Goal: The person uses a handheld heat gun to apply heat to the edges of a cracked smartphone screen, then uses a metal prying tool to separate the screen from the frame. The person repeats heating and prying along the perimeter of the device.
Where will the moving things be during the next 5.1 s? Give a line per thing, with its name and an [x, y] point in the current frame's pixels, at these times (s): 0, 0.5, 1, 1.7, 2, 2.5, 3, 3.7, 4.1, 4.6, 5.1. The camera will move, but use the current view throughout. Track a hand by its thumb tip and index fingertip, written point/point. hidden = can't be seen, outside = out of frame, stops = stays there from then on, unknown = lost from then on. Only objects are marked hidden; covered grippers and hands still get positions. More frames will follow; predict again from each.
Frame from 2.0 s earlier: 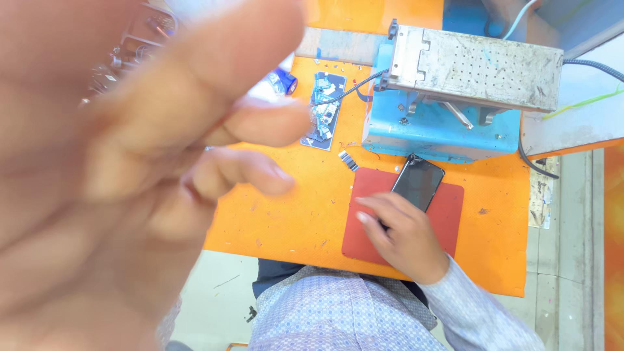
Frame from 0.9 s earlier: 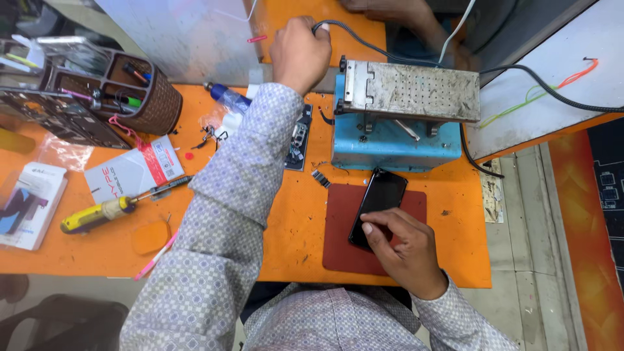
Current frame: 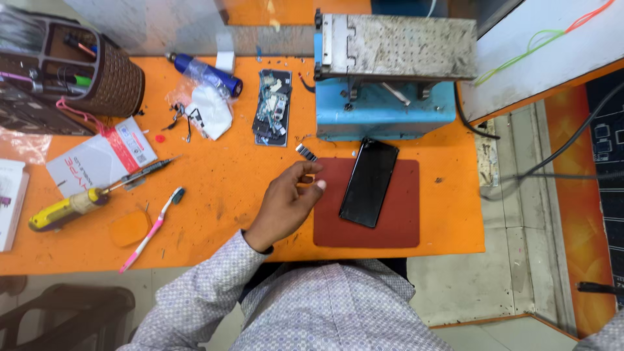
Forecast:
blue handheld rotary tool: [207, 75] [207, 75] [207, 75] [207, 75] [207, 84] [199, 86] [192, 86] [175, 93] [146, 73] [148, 67] [143, 84]
phone frame with circuit board: [273, 107] [273, 107] [244, 116] [253, 109] [252, 105] [243, 111] [237, 119] stops
small black and silver flex strip: [306, 153] [304, 153] [292, 156] [280, 159] stops
clear plastic bag with white cloth: [207, 109] [207, 109] [207, 109] [207, 109] [197, 114] [171, 114] [135, 137] stops
small white block: [224, 61] [224, 61] [224, 61] [224, 61] [224, 61] [208, 73] [215, 81] stops
left hand: [326, 180]/[322, 165] [319, 170]/[319, 153] [289, 167]/[282, 148] [281, 131]/[255, 109] [271, 129]/[245, 106] [260, 134]/[231, 116] [233, 99]/[188, 79] [184, 87]/[161, 90] [172, 65]/[138, 55] [178, 63]/[133, 48] [268, 165]/[275, 147]
right hand: [570, 231]/[573, 225] [355, 201]/[395, 162] [373, 217]/[404, 167] [374, 219]/[404, 171] [374, 218]/[405, 171] [375, 216]/[403, 172] [372, 217]/[396, 173] stops

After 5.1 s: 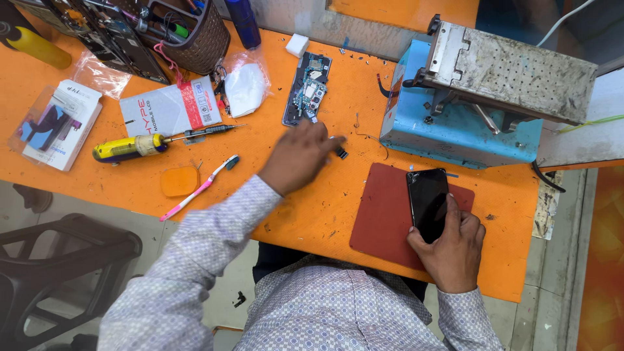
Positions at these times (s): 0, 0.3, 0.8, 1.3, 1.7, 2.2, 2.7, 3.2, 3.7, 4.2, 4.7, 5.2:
small black and silver flex strip: [339, 151] [330, 152] [244, 74] hidden hidden hidden hidden hidden hidden hidden hidden hidden
clear plastic bag with white cloth: [245, 87] [245, 87] [253, 86] [191, 27] [199, 32] stops
slim black precision screwdriver: [208, 131] [208, 131] [208, 131] [208, 131] [216, 137] [217, 130] [203, 112] hidden hidden hidden hidden hidden
left hand: [326, 152]/[339, 137] [320, 151]/[320, 140] [255, 110]/[244, 97] [170, 29]/[152, 15] [208, 144]/[204, 133] [205, 139]/[198, 133] [201, 107]/[185, 109] [182, 47]/[180, 45] [160, 160]/[140, 136] [41, 78]/[5, 50] unknown

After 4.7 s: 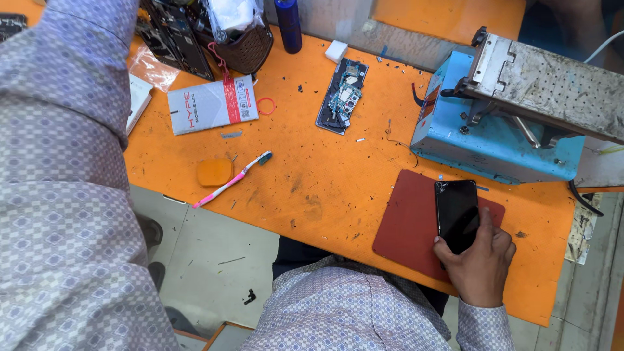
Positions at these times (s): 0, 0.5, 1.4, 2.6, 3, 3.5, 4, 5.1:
cracked black smartphone: [457, 217] [464, 216] [378, 219] [273, 176] [337, 209] [411, 124] [416, 117] [371, 199]
red rubber mat: [436, 230] [436, 230] [462, 234] [426, 284] [483, 251] stops
blue screen separator machine: [515, 110] [515, 110] [515, 110] [515, 110] [515, 110] [515, 110] [523, 119] [506, 195]
right hand: [437, 242]/[489, 210] [441, 242]/[496, 209] [474, 238]/[526, 224] [482, 304]/[483, 289] [514, 247]/[513, 239] [611, 155]/[601, 163] [583, 143]/[582, 131] [588, 248]/[595, 239]

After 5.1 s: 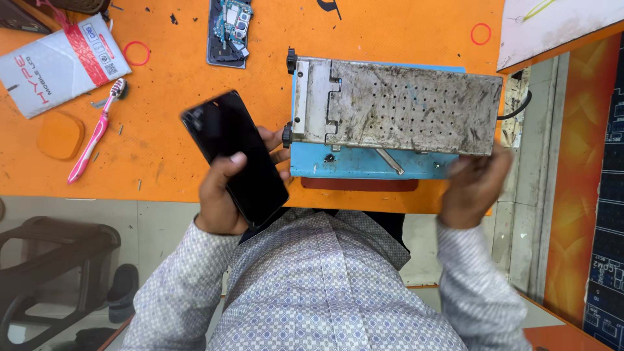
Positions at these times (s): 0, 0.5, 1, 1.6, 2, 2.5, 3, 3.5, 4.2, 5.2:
cracked black smartphone: [235, 159] [250, 182] [245, 182] [216, 225] [196, 245] [116, 229] [83, 194] [79, 190] [164, 177] [146, 191]
blue handheld rotary tool: outside outside outside outside outside outside outside [24, 6] [256, 219] [236, 212]
left hand: [243, 159]/[267, 133] [260, 179]/[276, 160] [241, 166]/[271, 156] [179, 200]/[254, 202] [179, 217]/[242, 242] [97, 271]/[116, 180] [75, 196]/[81, 151] [59, 199]/[83, 143] [142, 185]/[176, 134] [150, 200]/[154, 146]
right hand: [474, 154]/[483, 141] [362, 195]/[442, 178] [433, 193]/[481, 172] [269, 205]/[250, 191] [233, 222]/[186, 211] [171, 247]/[151, 181] outside [47, 22]/[79, 8] [276, 205]/[267, 189] [252, 216]/[255, 190]

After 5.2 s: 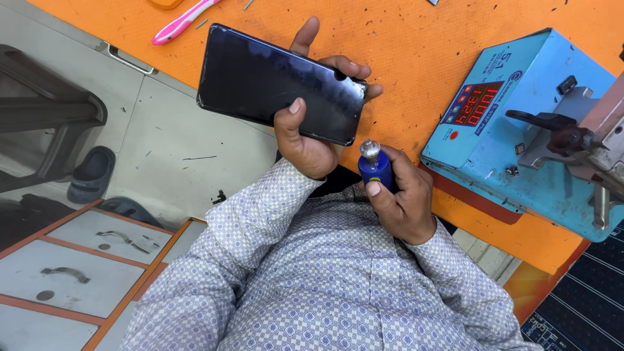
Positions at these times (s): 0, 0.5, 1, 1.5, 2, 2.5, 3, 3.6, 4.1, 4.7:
cracked black smartphone: [282, 85] [274, 89] [272, 91] [269, 92] [266, 97] stops
left hand: [300, 107]/[310, 29] [292, 105]/[301, 34] [290, 105]/[303, 40] [285, 106]/[304, 57] [286, 111]/[303, 56] [284, 113]/[300, 55] [289, 113]/[302, 55] [290, 113]/[305, 56] [293, 116]/[306, 63] [294, 118]/[306, 66]

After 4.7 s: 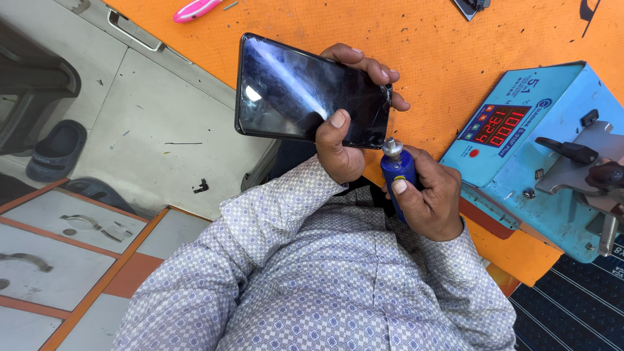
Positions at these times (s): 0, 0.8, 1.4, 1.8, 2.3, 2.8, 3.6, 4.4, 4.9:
cracked black smartphone: [313, 92] [312, 92] [314, 91] [315, 91] [315, 92] [314, 93] [333, 96] [333, 108] [347, 109]
blue handheld rotary tool: [400, 175] [399, 177] [401, 176] [400, 176] [400, 176] [412, 194] [403, 234] [410, 251] [400, 260]
left hand: [344, 116]/[358, 63] [345, 117]/[359, 64] [346, 116]/[360, 64] [347, 116]/[360, 63] [350, 117]/[361, 65] [344, 119]/[360, 66] [335, 115]/[382, 58] [342, 134]/[386, 78] [342, 127]/[400, 69]
right hand: [396, 175]/[393, 149] [395, 177]/[393, 150] [399, 175]/[394, 148] [397, 175]/[394, 150] [396, 174]/[393, 148] [402, 203]/[408, 165] [396, 238]/[403, 200] [401, 258]/[408, 215] [395, 263]/[402, 224]

